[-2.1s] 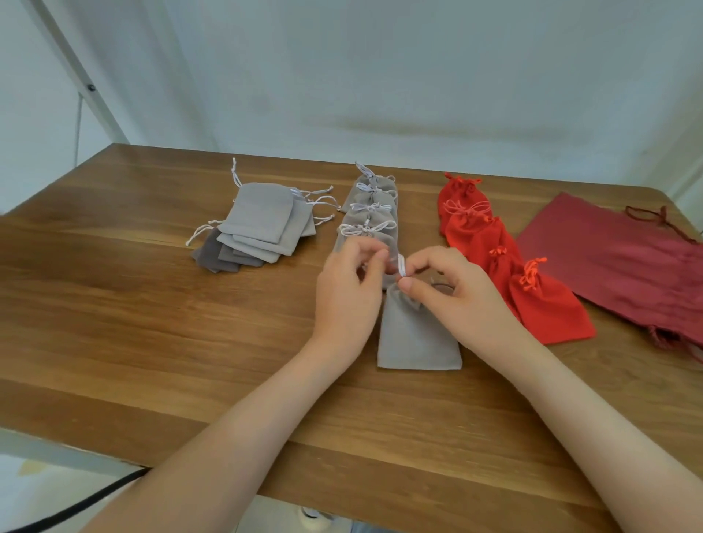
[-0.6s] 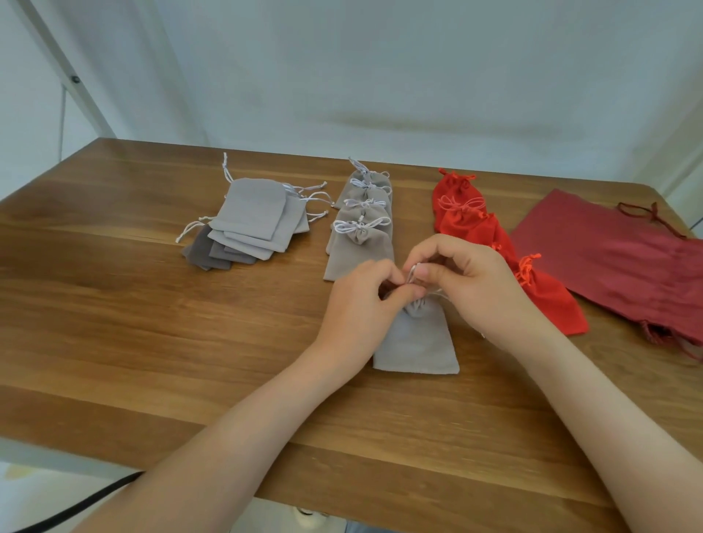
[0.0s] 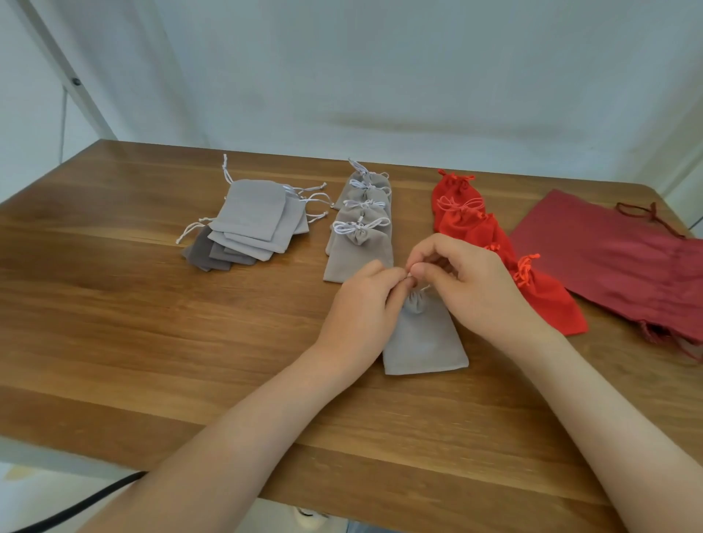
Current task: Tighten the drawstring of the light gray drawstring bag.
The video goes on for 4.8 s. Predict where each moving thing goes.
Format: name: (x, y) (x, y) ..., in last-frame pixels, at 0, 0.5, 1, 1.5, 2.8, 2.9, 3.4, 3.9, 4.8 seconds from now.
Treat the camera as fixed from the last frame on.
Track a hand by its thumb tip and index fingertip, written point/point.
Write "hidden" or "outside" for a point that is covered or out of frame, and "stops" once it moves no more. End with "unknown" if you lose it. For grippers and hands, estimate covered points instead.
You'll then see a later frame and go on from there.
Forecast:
light gray drawstring bag: (424, 335) (402, 316) (395, 326) (404, 340) (400, 339) (399, 339) (401, 331) (405, 329) (391, 327)
left hand: (411, 276)/(417, 281) (395, 248)/(415, 257) (390, 254)/(403, 256) (398, 266)/(402, 247) (413, 271)/(418, 276) (411, 271)/(417, 276) (400, 257)/(405, 274) (397, 255)/(412, 263) (398, 252)/(407, 261)
right hand: (416, 266)/(405, 265) (408, 270)/(423, 289) (421, 287)/(433, 314) (406, 271)/(394, 279) (406, 287)/(395, 275) (404, 286)/(391, 273) (407, 271)/(417, 243) (406, 266)/(406, 263) (393, 277)/(390, 277)

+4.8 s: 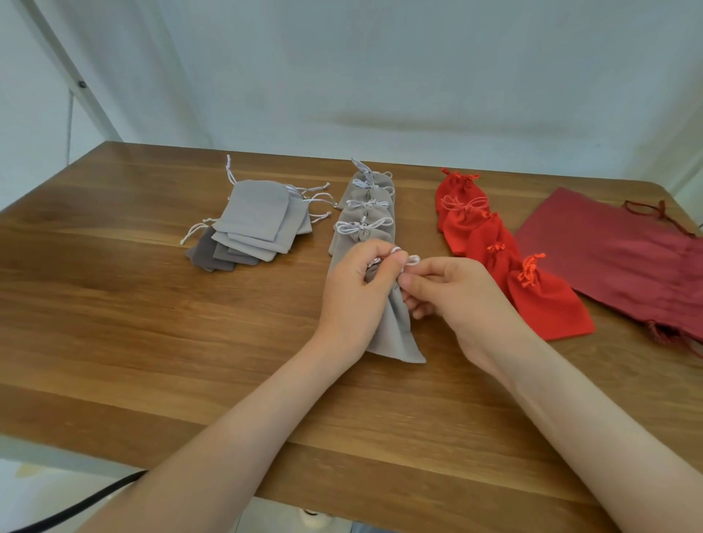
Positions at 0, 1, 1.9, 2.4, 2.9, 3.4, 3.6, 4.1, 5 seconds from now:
light gray drawstring bag: (394, 327) (418, 339) (414, 353) (425, 336) (424, 334) (403, 307) (395, 306) (343, 283) (331, 281)
left hand: (401, 253)/(411, 262) (415, 270)/(422, 273) (397, 288)/(394, 293) (394, 274)/(393, 290) (404, 274)/(400, 281) (374, 263)/(381, 260) (361, 258)/(367, 261) (332, 238)/(329, 215) (257, 209)/(256, 210)
right hand: (397, 277)/(394, 278) (409, 283)/(393, 288) (401, 283)/(404, 298) (410, 270)/(411, 286) (417, 269)/(416, 275) (423, 258)/(419, 266) (418, 247)/(409, 244) (369, 255)/(379, 229) (354, 236)/(350, 217)

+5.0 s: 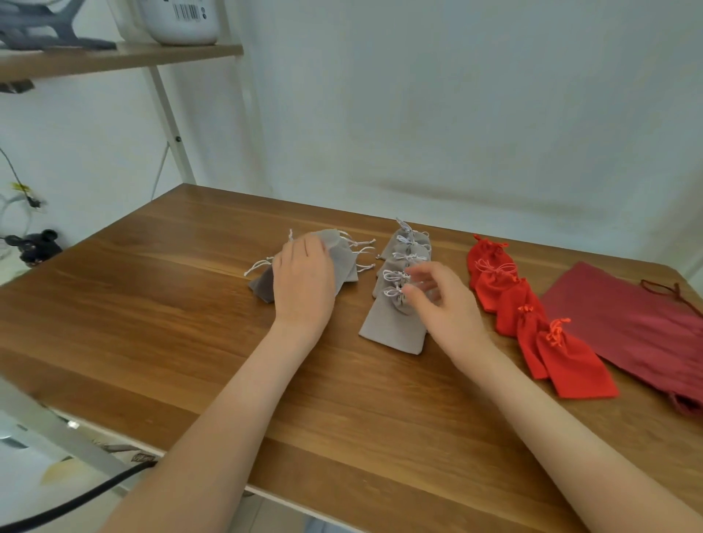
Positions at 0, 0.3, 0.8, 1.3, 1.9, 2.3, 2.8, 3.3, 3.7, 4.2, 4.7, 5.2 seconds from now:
light gray drawstring bag: (321, 244) (405, 262) (474, 345) (463, 355) (495, 330) (485, 326) (469, 343) (478, 359) (473, 360) (466, 365) (473, 372) (465, 373)
left hand: (321, 254)/(319, 255) (406, 251)/(400, 257) (452, 298)/(459, 296) (444, 282)/(423, 326) (443, 285)/(417, 325) (455, 296)/(445, 322) (461, 290)/(459, 296) (477, 298)/(469, 311) (468, 292)/(464, 326) (462, 283)/(461, 309) (469, 296)/(478, 325) (475, 306)/(485, 319)
right hand: (404, 285)/(402, 269) (439, 243)/(407, 249) (475, 322)/(471, 306) (495, 297)/(479, 312) (561, 281)/(560, 297) (543, 277)/(540, 279) (462, 317)/(465, 312) (469, 323)/(463, 312) (465, 314)/(463, 318) (447, 335)/(447, 344) (472, 305)/(473, 315) (472, 308)/(486, 314)

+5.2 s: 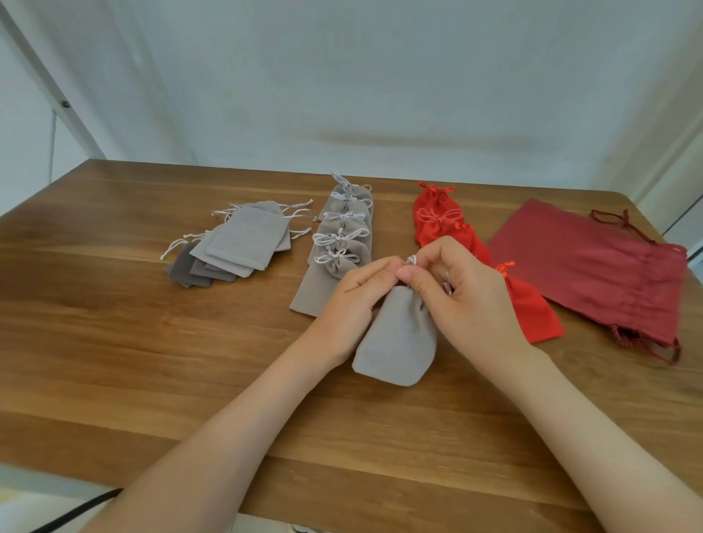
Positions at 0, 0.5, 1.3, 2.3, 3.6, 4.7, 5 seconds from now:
light gray drawstring bag: (399, 339) (396, 339) (415, 353) (419, 349) (418, 344) (408, 316) (407, 327)
left hand: (404, 263)/(419, 276) (411, 259)/(416, 272) (404, 284)/(399, 305) (397, 289)/(394, 305) (394, 268)/(400, 272) (395, 259)/(416, 270) (393, 261)/(417, 278)
right hand: (399, 267)/(414, 271) (402, 275)/(414, 285) (407, 275)/(405, 277) (404, 282)/(403, 283) (401, 270)/(404, 273) (397, 294)/(399, 279) (402, 304)/(411, 306)

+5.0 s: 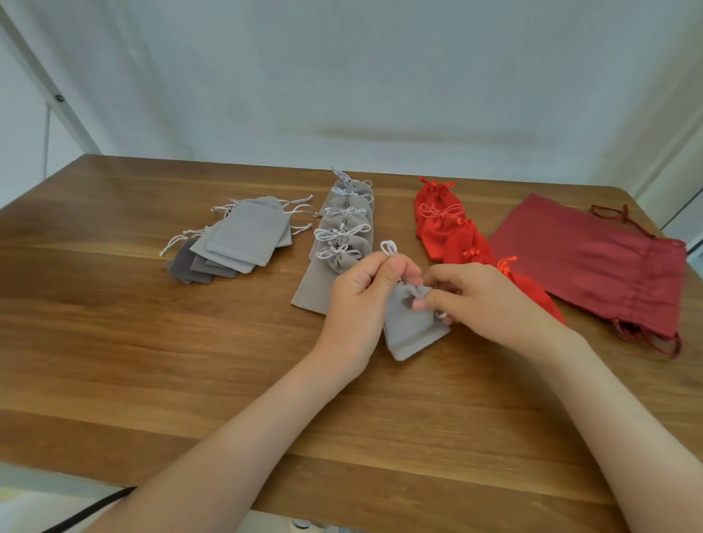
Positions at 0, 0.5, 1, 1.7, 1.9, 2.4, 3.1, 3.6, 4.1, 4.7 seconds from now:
light gray drawstring bag: (411, 322) (401, 313) (410, 332) (419, 338) (416, 336) (422, 332) (412, 332) (443, 342) (433, 339) (422, 335)
left hand: (397, 256)/(421, 273) (380, 249)/(398, 249) (389, 260)/(389, 257) (415, 279)/(408, 290) (407, 265)/(405, 288) (408, 270)/(417, 282) (410, 262)/(420, 268) (413, 295)/(411, 298) (392, 286)/(395, 294) (398, 275)/(400, 290)
right hand: (406, 300)/(414, 301) (433, 251)/(443, 279) (409, 273)/(395, 270) (414, 280)/(409, 256) (410, 275)/(396, 246) (418, 272)/(410, 267) (409, 281)/(399, 291) (416, 287)/(412, 304) (409, 282)/(409, 300) (412, 264)/(392, 285)

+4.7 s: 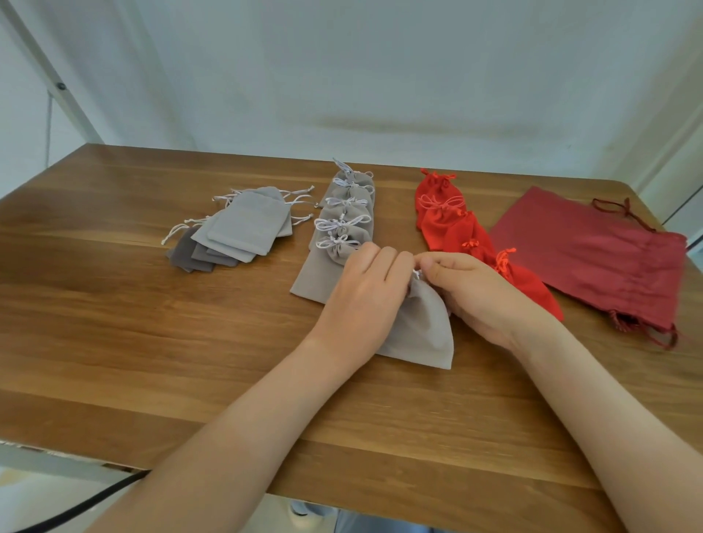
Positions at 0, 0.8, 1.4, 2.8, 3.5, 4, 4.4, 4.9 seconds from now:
light gray drawstring bag: (421, 324) (413, 305) (408, 253) (400, 227) stops
light gray drawstring bag: (250, 222) (250, 222) (250, 222) (453, 340) (403, 332) (358, 327) (373, 352) (468, 363)
light gray drawstring bag: (222, 246) (222, 246) (222, 246) (505, 336) (332, 317) (277, 301) (239, 308) (239, 308)
left hand: (397, 265)/(399, 280) (388, 255)/(387, 264) (387, 211)/(370, 193) (421, 275)/(421, 235) (347, 270)/(350, 271) (254, 282)/(254, 287) (354, 271)/(362, 291) (417, 298)/(402, 324)
right hand: (412, 254)/(391, 275) (421, 252)/(416, 263) (410, 224)/(421, 193) (487, 301)/(467, 285) (430, 292)/(428, 287) (380, 286)/(379, 278) (380, 299)/(397, 288) (507, 298)/(503, 302)

